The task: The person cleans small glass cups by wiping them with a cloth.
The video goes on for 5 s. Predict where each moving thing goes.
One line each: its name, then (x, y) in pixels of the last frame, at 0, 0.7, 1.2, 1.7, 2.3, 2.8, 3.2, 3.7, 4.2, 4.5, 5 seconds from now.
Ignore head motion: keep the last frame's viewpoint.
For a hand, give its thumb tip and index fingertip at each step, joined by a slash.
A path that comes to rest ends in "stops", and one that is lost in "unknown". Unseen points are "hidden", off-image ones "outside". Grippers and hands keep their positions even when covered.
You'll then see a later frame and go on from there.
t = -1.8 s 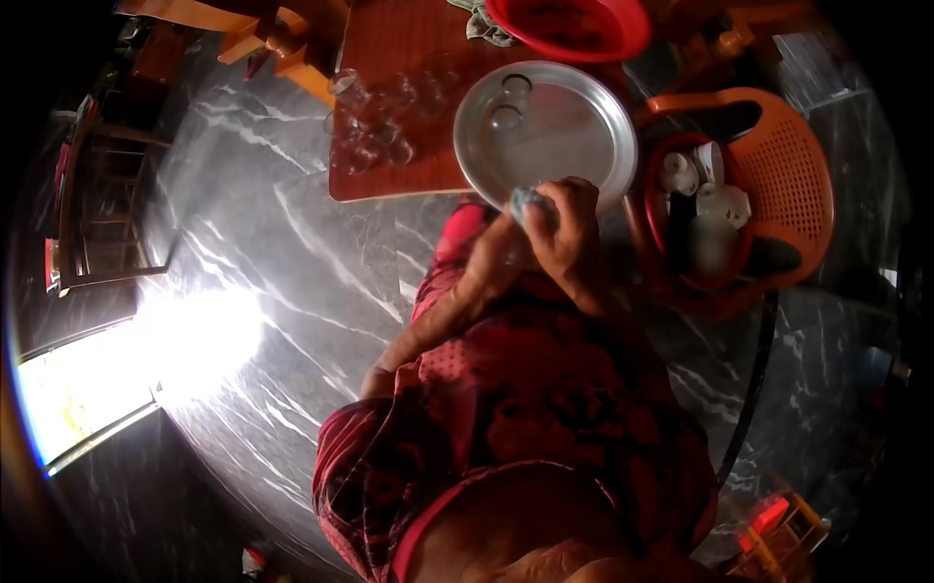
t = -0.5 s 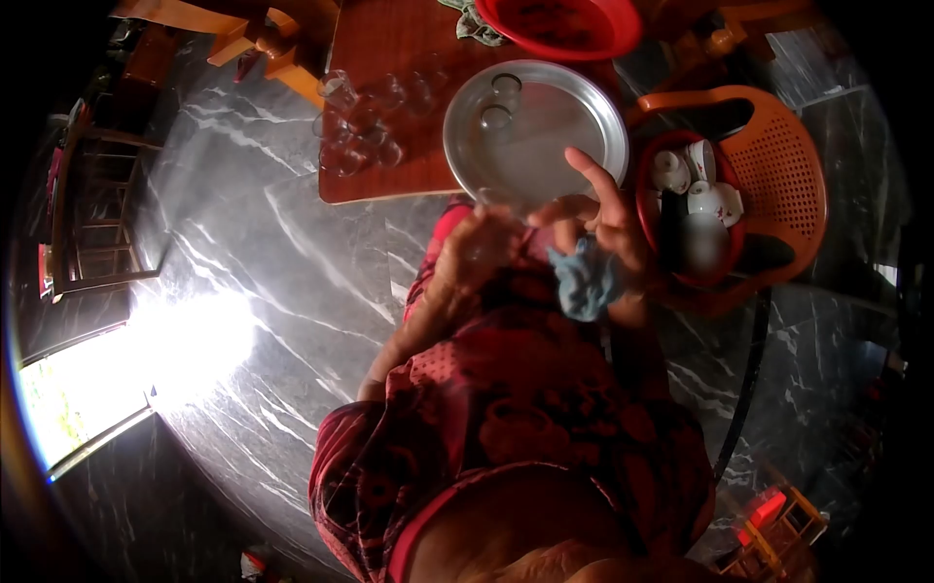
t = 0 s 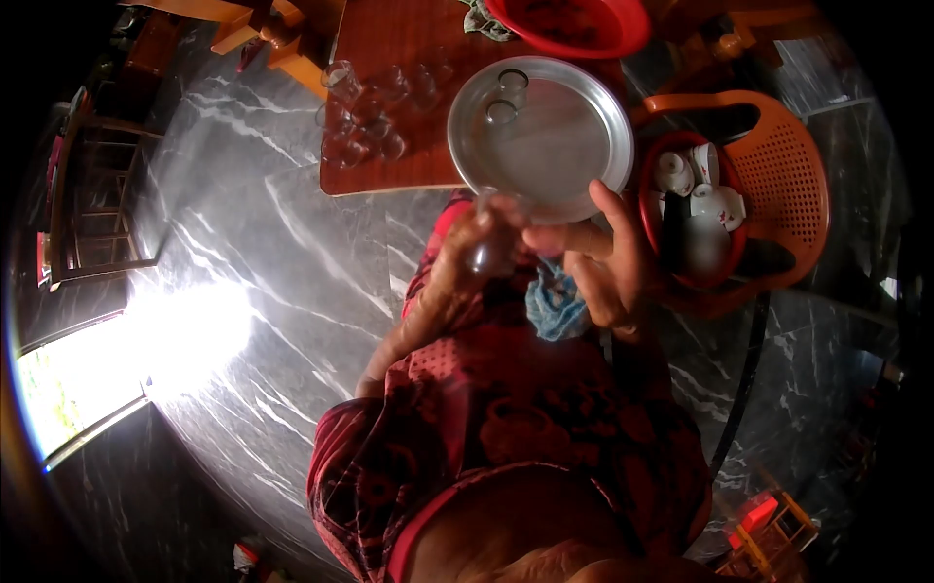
small clear glass cup: (495, 233) (497, 234) (502, 234) (508, 235) (504, 232) (505, 220) (517, 229) (497, 223) (512, 233) (499, 231) (488, 221)
light blue cloth: (555, 303) (614, 320) (589, 319) (583, 306) (572, 254) (497, 248) (520, 202) (487, 252) (511, 205) (493, 218) (478, 244)
left hand: (478, 214)/(512, 205) (486, 213)/(515, 204) (500, 221)/(515, 207) (506, 225)/(522, 210) (492, 205)/(532, 209) (480, 200)/(508, 197) (502, 203)/(533, 207) (478, 207)/(500, 196) (498, 207)/(521, 204) (487, 211)/(513, 211) (476, 215)/(490, 200)
right hand: (575, 261)/(596, 177) (620, 271)/(570, 159) (581, 255)/(578, 168) (588, 232)/(569, 175) (627, 198)/(603, 171) (501, 235)/(522, 230) (538, 181)/(552, 183) (493, 240)/(510, 236) (528, 180)/(544, 182) (508, 202)/(524, 202) (485, 226)/(502, 221)

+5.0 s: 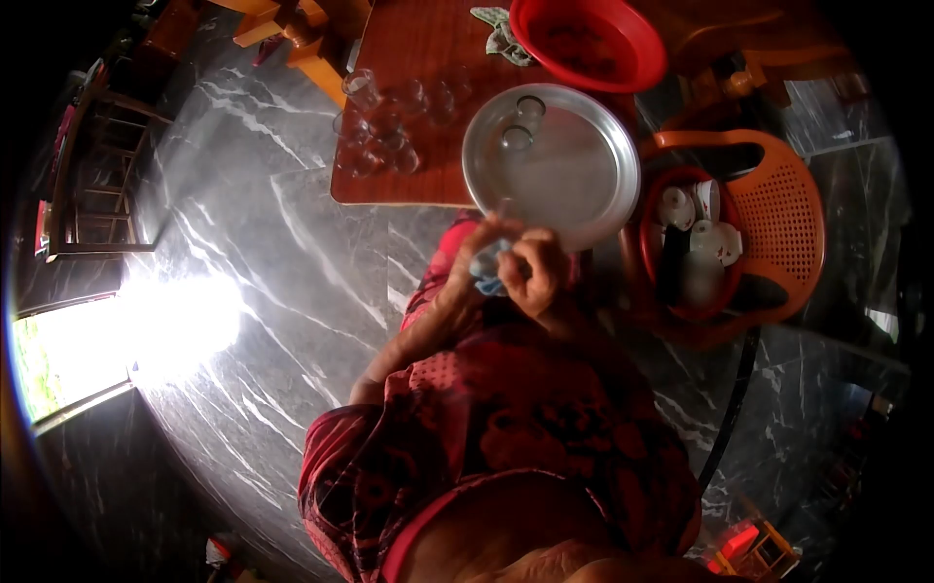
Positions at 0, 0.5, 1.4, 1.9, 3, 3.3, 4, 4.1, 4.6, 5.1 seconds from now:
small clear glass cup: (496, 245) (524, 249) (502, 235) (512, 237) (496, 243) (513, 235) (510, 236) (512, 240) (534, 236) (516, 240)
light blue cloth: (489, 268) (531, 219) (504, 257) (511, 237) (504, 248) (530, 215) (511, 261) (507, 272) (540, 207) (515, 252)
left hand: (485, 238)/(499, 224) (509, 229)/(537, 234) (491, 219)/(506, 213) (498, 222)/(508, 213) (502, 237)/(502, 217) (507, 228)/(517, 223) (505, 230)/(517, 215) (504, 225)/(517, 210) (520, 223)/(530, 223) (506, 221)/(525, 224)
right hand: (497, 251)/(514, 249) (551, 197)/(562, 201) (495, 253)/(508, 237) (522, 196)/(534, 196) (493, 231)/(509, 230) (521, 197)/(536, 202) (503, 264)/(517, 243) (498, 269)/(511, 254) (540, 195)/(554, 200) (510, 247)/(521, 238)

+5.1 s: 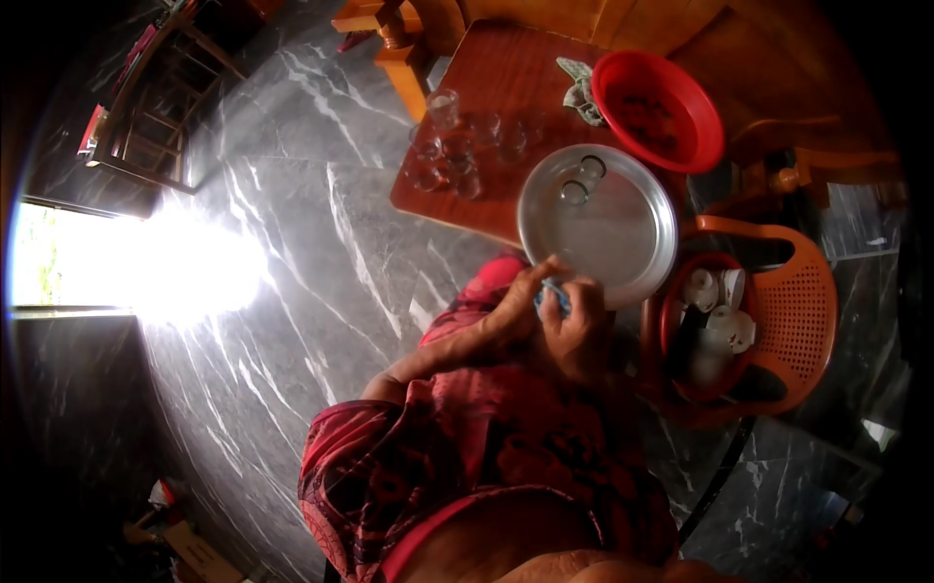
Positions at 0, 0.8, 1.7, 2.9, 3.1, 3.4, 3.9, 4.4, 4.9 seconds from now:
small clear glass cup: (553, 286) (575, 285) (544, 284) (559, 281) (552, 267) (554, 278) (557, 303) (550, 293) (549, 291)
light blue cloth: (553, 296) (588, 259) (536, 303) (575, 263) (553, 271) (564, 271) (601, 261) (584, 264) (572, 296)
left hand: (549, 266)/(565, 273) (562, 270)/(570, 275) (547, 255)/(563, 261) (539, 257)/(561, 265) (532, 250)/(558, 257) (555, 259)/(569, 267) (560, 276)/(578, 281) (555, 284)/(559, 274) (553, 280)/(557, 281)
right hand: (550, 290)/(562, 284) (591, 250)/(601, 256) (534, 300)/(547, 294) (588, 252)/(596, 231) (543, 281)/(571, 249) (566, 266)/(580, 246) (631, 242)/(604, 240) (608, 265)/(611, 241) (572, 312)/(585, 275)

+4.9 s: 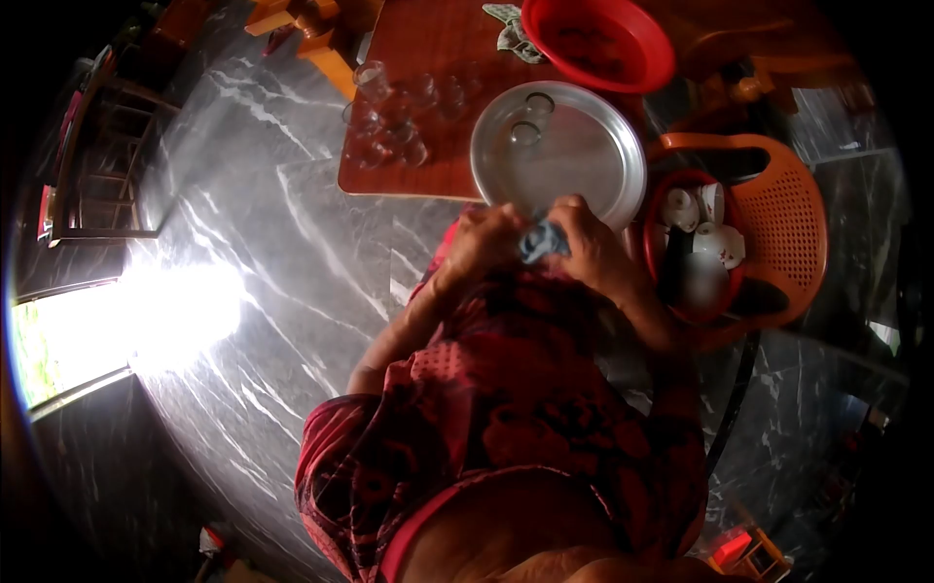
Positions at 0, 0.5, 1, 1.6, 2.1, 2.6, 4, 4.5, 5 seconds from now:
small clear glass cup: (518, 240) (536, 242) (533, 244) (530, 246) (543, 241) (533, 242) (531, 241) (528, 249) (533, 242)
light blue cloth: (543, 240) (556, 243) (552, 251) (548, 259) (556, 247) (547, 241) (544, 242) (545, 260) (545, 257)
left hand: (519, 227)/(525, 227) (531, 217)/(534, 207) (564, 284)/(575, 234) (520, 207)/(527, 209) (542, 230)/(522, 207) (539, 245)/(513, 197) (536, 250)/(513, 196) (516, 217)/(528, 213) (537, 246)/(519, 204)
right hand: (548, 257)/(551, 215) (531, 255)/(561, 225) (537, 260)/(526, 268) (547, 248)/(558, 233) (545, 236)/(556, 225) (531, 244)/(531, 237) (538, 243)/(541, 231) (546, 252)/(553, 230) (533, 240)/(531, 238)

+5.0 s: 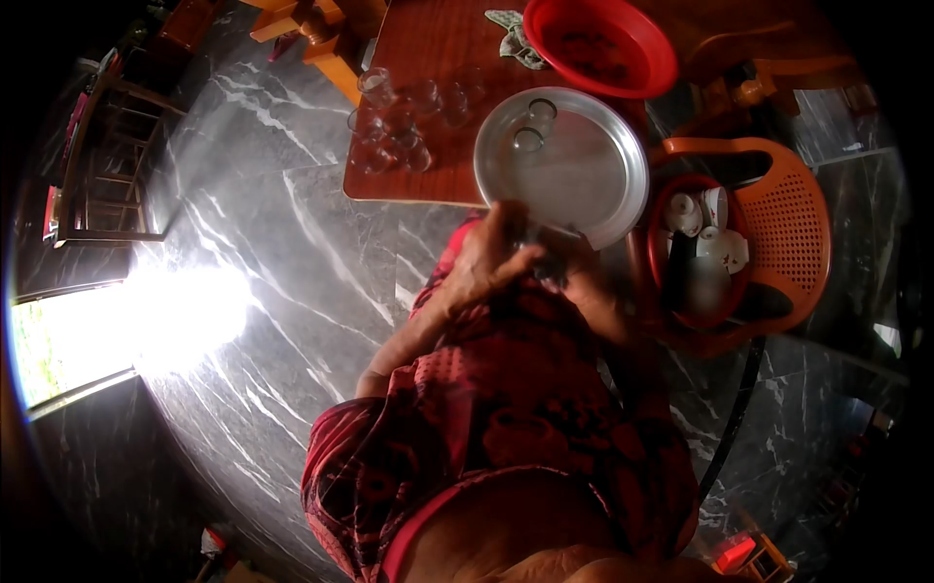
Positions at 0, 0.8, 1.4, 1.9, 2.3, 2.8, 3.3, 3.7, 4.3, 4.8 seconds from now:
small clear glass cup: (534, 248) (527, 251) (526, 245) (526, 259) (531, 248) (537, 251) (512, 243) (523, 254) (536, 256) (535, 259)
light blue cloth: (547, 262) (538, 262) (545, 250) (537, 273) (554, 256) (562, 262) (615, 241) (563, 263) (570, 263) (567, 288)
left hand: (539, 252)/(521, 209) (512, 220)/(528, 225) (529, 261)/(525, 214) (519, 223)/(527, 226) (523, 234)/(523, 220) (531, 251)/(532, 217) (507, 211)/(525, 216) (510, 220)/(530, 220) (533, 259)/(533, 225) (502, 249)/(536, 233)
right hand: (535, 246)/(533, 243) (545, 253)/(547, 233) (547, 229)/(543, 239) (560, 261)/(551, 251) (543, 254)/(555, 236) (557, 249)/(560, 250) (616, 240)/(624, 221) (562, 254)/(573, 236) (577, 225)/(572, 228) (563, 281)/(567, 263)

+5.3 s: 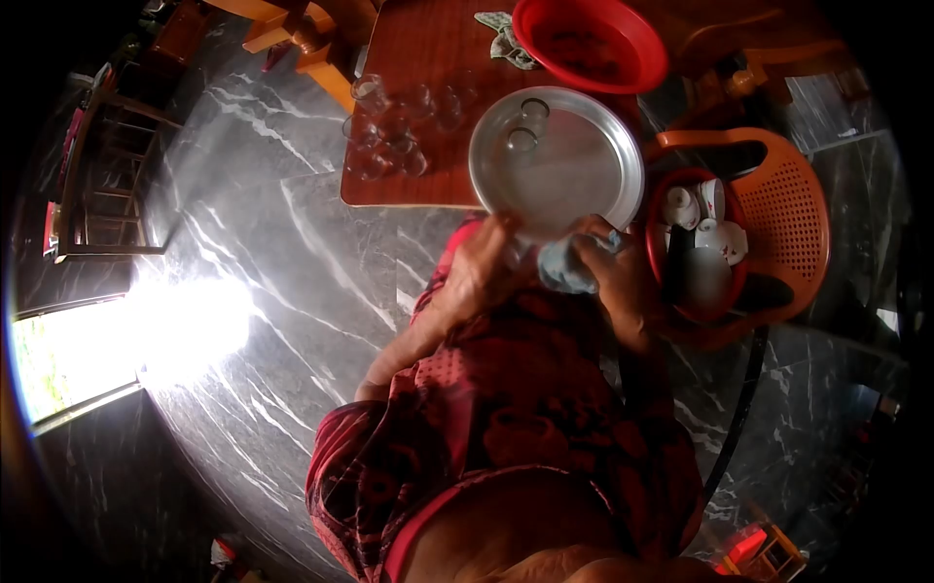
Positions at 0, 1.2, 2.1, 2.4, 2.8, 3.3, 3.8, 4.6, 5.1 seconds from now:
small clear glass cup: (527, 255) (527, 253) (548, 255) (532, 249) (536, 255) (524, 257) (532, 257) (545, 265) (537, 261)
light blue cloth: (568, 264) (566, 275) (576, 282) (575, 274) (578, 262) (565, 277) (571, 277) (578, 265) (574, 263)
left hand: (534, 267)/(518, 213) (530, 260)/(526, 217) (521, 236)/(556, 234) (538, 260)/(533, 216) (538, 256)/(526, 216) (533, 273)/(512, 226) (530, 264)/(519, 227) (526, 251)/(550, 231) (540, 283)/(533, 225)
right hand: (569, 242)/(570, 243) (566, 255)/(563, 249) (579, 264)/(582, 251) (580, 254)/(579, 245) (591, 232)/(584, 238) (556, 260)/(567, 251) (571, 258)/(572, 251) (592, 228)/(587, 234) (554, 258)/(576, 240)

